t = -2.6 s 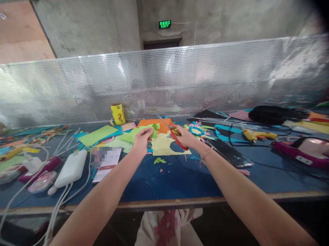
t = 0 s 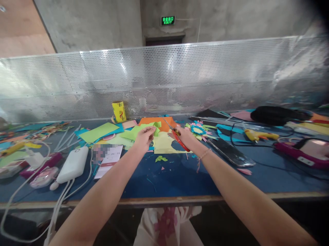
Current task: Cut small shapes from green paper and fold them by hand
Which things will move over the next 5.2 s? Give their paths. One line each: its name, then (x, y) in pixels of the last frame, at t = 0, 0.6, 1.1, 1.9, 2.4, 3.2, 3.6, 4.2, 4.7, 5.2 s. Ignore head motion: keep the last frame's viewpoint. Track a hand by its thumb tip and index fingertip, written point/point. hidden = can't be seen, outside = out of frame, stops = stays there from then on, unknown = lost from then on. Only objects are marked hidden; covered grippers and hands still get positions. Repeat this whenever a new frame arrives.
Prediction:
red-handled scissors: (176, 135) (180, 147) stops
small green paper piece: (156, 132) (163, 135) (163, 135) (164, 136) (164, 137) (166, 135) stops
left hand: (157, 127)/(155, 129) (163, 132)/(161, 133) (163, 132)/(160, 133) (163, 133)/(159, 133) (165, 134)/(160, 134) (168, 136)/(164, 133) (164, 133)/(162, 130) (163, 136)/(160, 131) stops
right hand: (170, 135)/(171, 135) (165, 134)/(162, 135) (166, 136)/(164, 136) (166, 134)/(165, 136) (165, 136)/(164, 140) (166, 135)/(167, 137) (167, 134)/(169, 137) (169, 135)/(169, 135) (166, 136)/(165, 132) (169, 132)/(166, 131)

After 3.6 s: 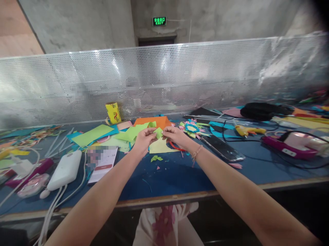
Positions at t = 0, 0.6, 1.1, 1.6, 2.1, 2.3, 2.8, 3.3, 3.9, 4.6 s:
right hand: (161, 133)/(163, 136) (163, 135)/(164, 134) (160, 135)/(160, 132) (163, 132)/(161, 131) (162, 133)/(159, 129) (161, 133)/(163, 134) (161, 135)/(161, 136) (162, 134)/(161, 133) stops

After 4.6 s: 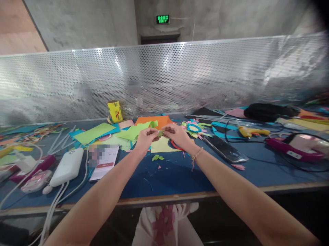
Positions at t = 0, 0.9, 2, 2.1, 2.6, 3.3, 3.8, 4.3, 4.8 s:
left hand: (161, 131)/(158, 132) (160, 133)/(155, 128) (158, 130)/(155, 126) (158, 130)/(155, 126) (158, 131)/(156, 127) (160, 132)/(156, 126) (159, 131)/(158, 126) (159, 130)/(158, 128) (160, 131)/(159, 129)

